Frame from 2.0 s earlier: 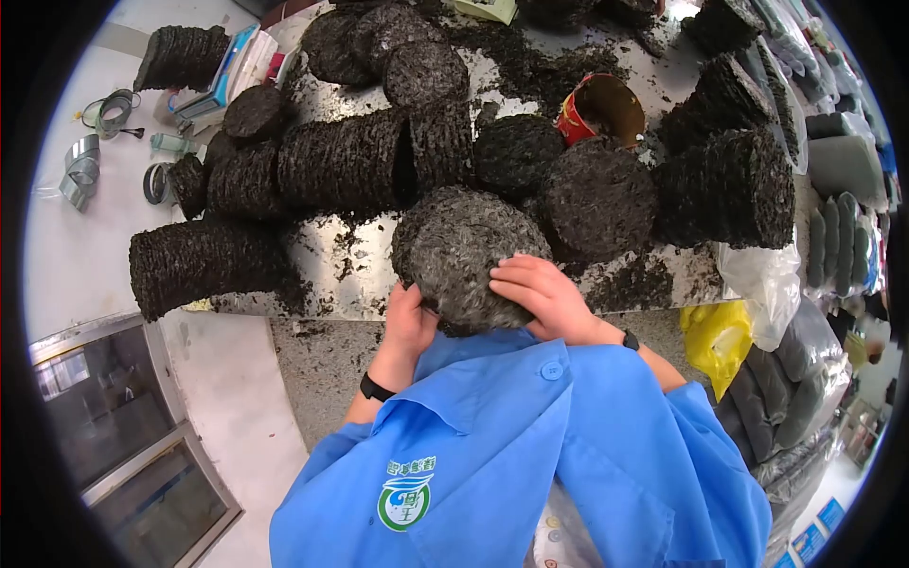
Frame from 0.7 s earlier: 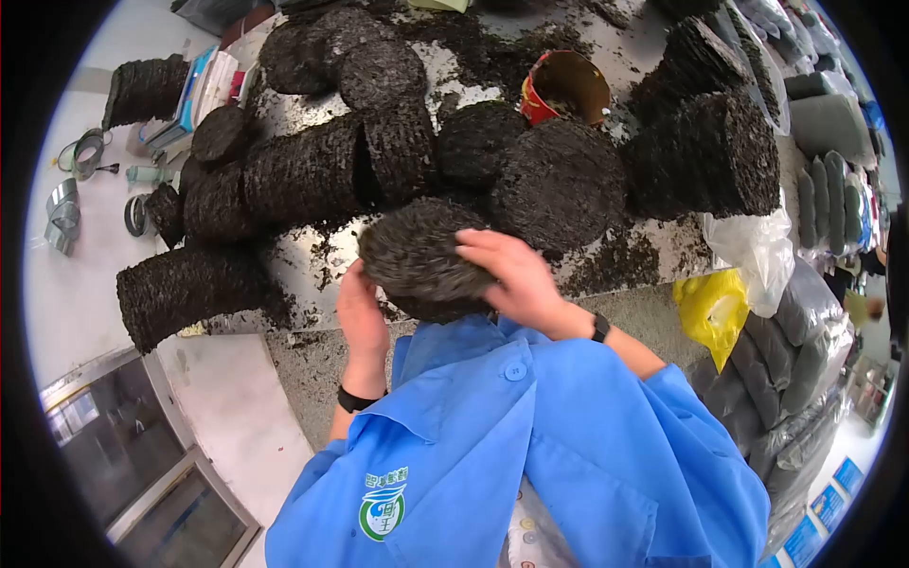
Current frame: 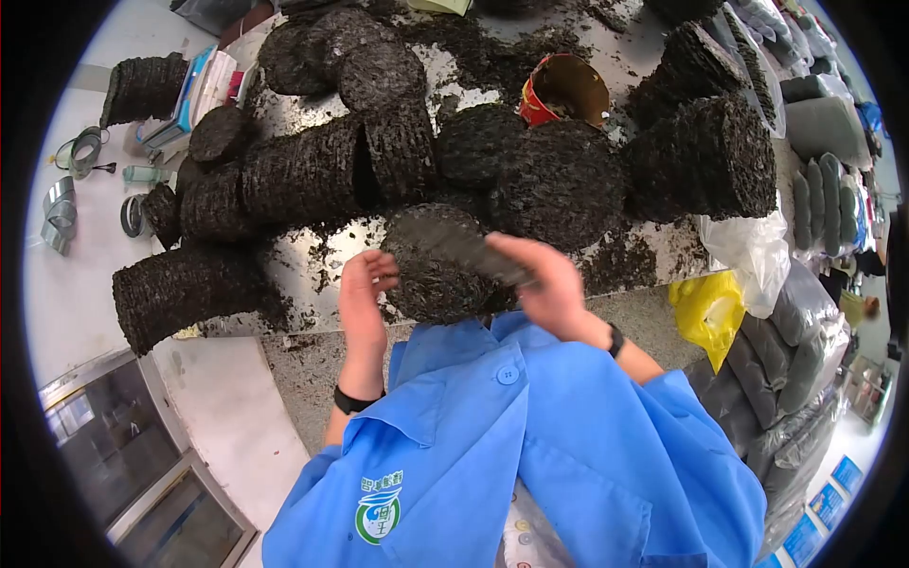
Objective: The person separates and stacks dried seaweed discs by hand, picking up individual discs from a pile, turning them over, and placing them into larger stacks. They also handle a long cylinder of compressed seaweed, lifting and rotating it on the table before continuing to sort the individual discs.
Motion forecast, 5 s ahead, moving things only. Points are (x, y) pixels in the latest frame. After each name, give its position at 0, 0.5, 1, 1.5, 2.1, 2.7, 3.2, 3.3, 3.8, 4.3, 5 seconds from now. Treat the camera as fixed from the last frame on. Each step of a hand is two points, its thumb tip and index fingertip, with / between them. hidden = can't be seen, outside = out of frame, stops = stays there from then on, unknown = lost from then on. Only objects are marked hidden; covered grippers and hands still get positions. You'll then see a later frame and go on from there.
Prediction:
cylindrical stack of seaweed discs: (557, 189) (557, 189) (557, 189) (557, 189) (557, 189) (557, 189) (557, 189) (557, 189) (557, 189) (557, 189) (594, 137)
dried seaweed disc: (457, 251) (550, 182) (550, 182) hidden hidden hidden hidden hidden hidden hidden hidden
dried seaweed disc: (436, 273) (439, 255) (420, 255) (544, 184) hidden hidden hidden hidden hidden hidden hidden
dried seaweed disc: hidden hidden (370, 272) (395, 258) (553, 183) (548, 194) (548, 194) (548, 194) hidden hidden hidden
dried seaweed disc: hidden hidden hidden hidden (438, 264) (412, 242) (447, 234) (490, 206) (526, 174) hidden hidden
dried seaweed disc: hidden hidden hidden hidden hidden (391, 243) (372, 237) (363, 240) (429, 228) (525, 161) (492, 82)
left hand: (384, 264)/(376, 251) (419, 272)/(385, 253) (364, 298)/(392, 265) (339, 273)/(362, 253) (424, 284)/(374, 262) (434, 320)/(393, 279) (380, 295)/(364, 252) (345, 294)/(334, 255) (389, 268)/(383, 226) (536, 247)/(540, 201) (444, 134)/(446, 117)
right hand: (517, 276)/(499, 243) (467, 320)/(446, 261) (443, 342)/(426, 252) (604, 221)/(644, 179) (600, 203)/(611, 185) (413, 326)/(425, 228) (472, 249)/(460, 230) (548, 220)/(536, 206) (509, 237)/(527, 180) (551, 233)/(573, 182) (591, 198)/(592, 201)

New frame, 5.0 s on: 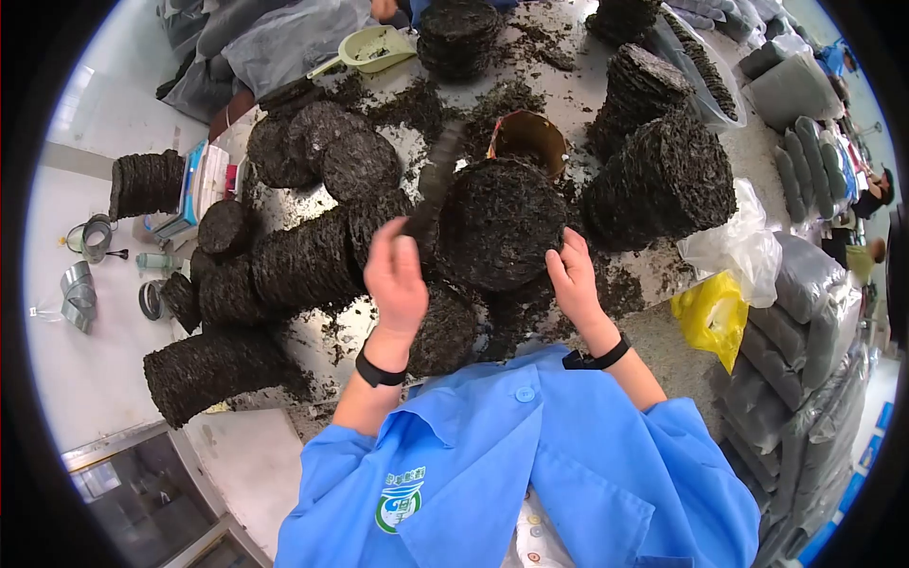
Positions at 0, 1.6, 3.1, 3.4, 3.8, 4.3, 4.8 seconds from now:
cylindrical stack of seaweed discs: (503, 230) (606, 248) (594, 303) (581, 311) (590, 310) (592, 309) (595, 301)
left hand: (402, 238)/(404, 221) (457, 246)/(453, 225) (481, 302)/(490, 290) (481, 307)/(484, 302) (511, 312)/(482, 293) (505, 329)/(481, 304) (506, 303)/(488, 302)
right hand: (547, 255)/(550, 256) (636, 296)/(620, 280) (640, 303)/(625, 292) (632, 304)/(611, 300) (635, 309)/(624, 298) (619, 347)/(629, 305) (613, 346)/(630, 296)

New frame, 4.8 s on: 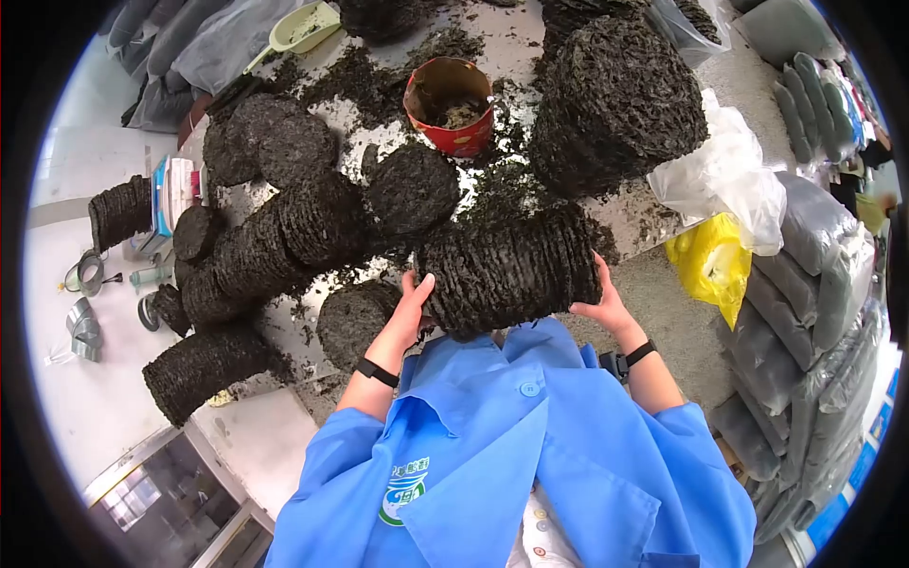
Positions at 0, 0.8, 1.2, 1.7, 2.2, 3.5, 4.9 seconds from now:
cylindrical stack of seaweed discs: (506, 270) (627, 287) (637, 259) (617, 231) (592, 182) (591, 91) (592, 83)
tall stack of seaweed discs: (618, 108) (618, 108) (618, 108) (618, 108) (556, 40) outside outside
dried seaweed disc: (358, 325) (358, 325) (358, 325) (358, 325) (358, 325) (358, 325) (381, 312)
left hand: (430, 273)/(423, 271) (550, 245)/(568, 251) (562, 240)/(566, 243) (548, 205)/(554, 218) (514, 103)/(510, 110) (497, 221)/(498, 210) (352, 314)/(328, 316)
right hand: (569, 311)/(591, 251) (649, 356)/(708, 302) (653, 322)/(678, 269) (663, 274)/(662, 227) (632, 227)/(631, 171) (624, 128)/(630, 58) (621, 131)/(622, 52)

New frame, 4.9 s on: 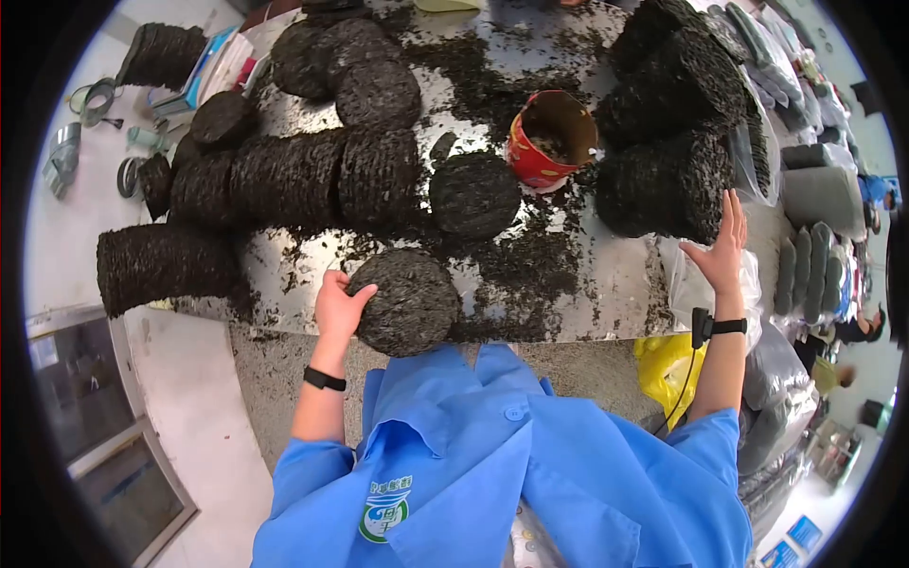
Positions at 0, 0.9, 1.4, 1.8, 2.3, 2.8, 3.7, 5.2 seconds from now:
dried seaweed disc: (403, 300) (533, 251) (533, 251) (542, 266) hidden hidden hidden hidden
dried seaweed disc: hidden (424, 293) (550, 269) (616, 308) (586, 291) (565, 296) (589, 269) hidden
dried seaweed disc: hidden hidden (436, 297) (436, 297) (436, 297) (436, 297) (432, 293) (554, 249)
left hand: (371, 288)/(343, 279) (400, 297)/(371, 282) (409, 260)/(399, 243) (545, 238)/(553, 217) (590, 265)/(600, 250) (578, 277)/(590, 273) (397, 279)/(365, 250) (441, 300)/(410, 275)
right hand: (688, 244)/(725, 192) (452, 350)/(443, 288) (563, 306)/(567, 291) (635, 334)/(636, 320) (603, 310)/(605, 286) (585, 304)/(588, 276) (588, 297)/(601, 267) (565, 275)/(587, 262)

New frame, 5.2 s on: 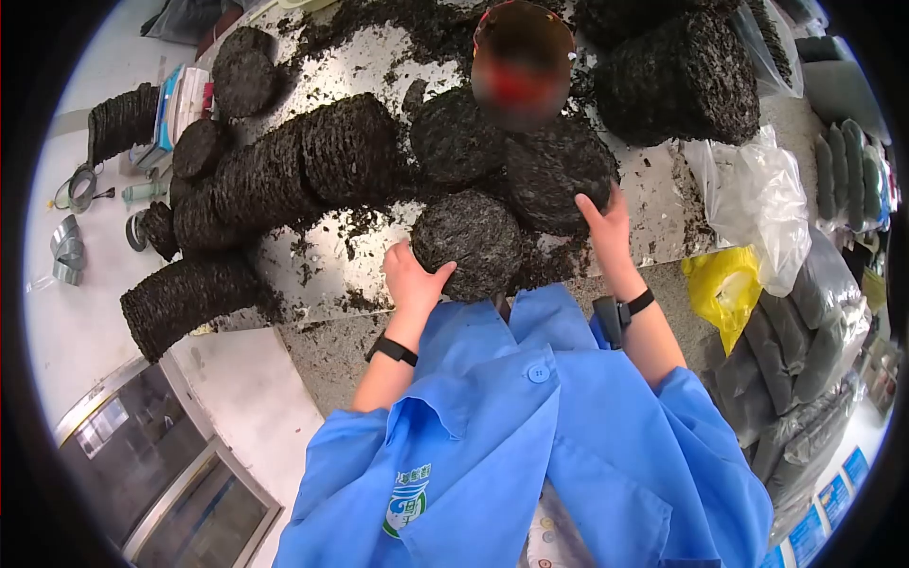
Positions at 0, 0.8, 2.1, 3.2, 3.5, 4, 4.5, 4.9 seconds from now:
dried seaweed disc: (466, 246) (559, 168) hidden hidden hidden hidden hidden hidden
dried seaweed disc: hidden (468, 239) (555, 153) hidden hidden hidden hidden hidden
dried seaweed disc: hidden hidden (478, 239) (545, 153) (545, 153) hidden hidden hidden
dried seaweed disc: hidden hidden hidden (459, 239) (452, 237) (542, 157) (555, 165) hidden
dried seaweed disc: hidden hidden hidden hidden hidden (466, 236) (457, 235) (518, 160)
left hand: (444, 259)/(405, 240) (454, 253)/(406, 228) (457, 256)/(422, 239) (418, 249)/(412, 233) (402, 256)/(397, 236) (429, 239)/(402, 230) (426, 245)/(428, 232) (432, 242)/(406, 228)
right hand: (574, 204)/(597, 184) (572, 216)/(598, 179) (533, 258)/(542, 199) (476, 299)/(462, 231) (504, 274)/(514, 200) (567, 194)/(580, 173) (476, 284)/(456, 232) (545, 186)/(559, 163)

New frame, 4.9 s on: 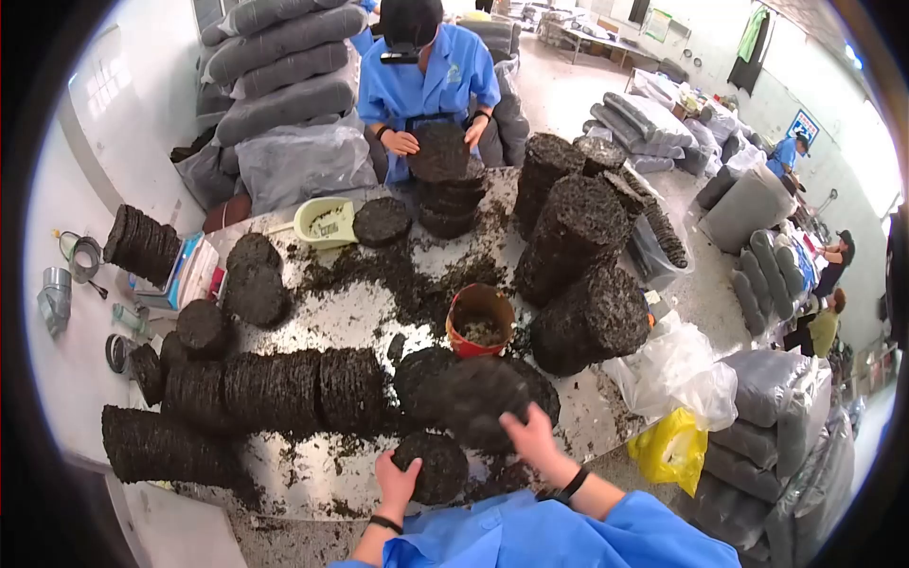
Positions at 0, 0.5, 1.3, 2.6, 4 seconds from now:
dried seaweed disc: (480, 403) (505, 394) hidden hidden hidden
dried seaweed disc: (430, 467) (429, 463) (456, 413) (505, 395) hidden
dried seaweed disc: hidden hidden (418, 461) (443, 428) (499, 394)
small stack of seaweed discs: (425, 382) (425, 382) (425, 382) (425, 382) (416, 416)
left hand: (416, 463)/(394, 452) (410, 464)/(386, 459) (390, 474)/(393, 462) (396, 441)/(420, 424) (439, 464)/(392, 407)
right hand: (502, 419)/(510, 403) (448, 502)/(432, 461) (498, 412)/(500, 402) (462, 474)/(454, 436) (421, 455)/(425, 400)

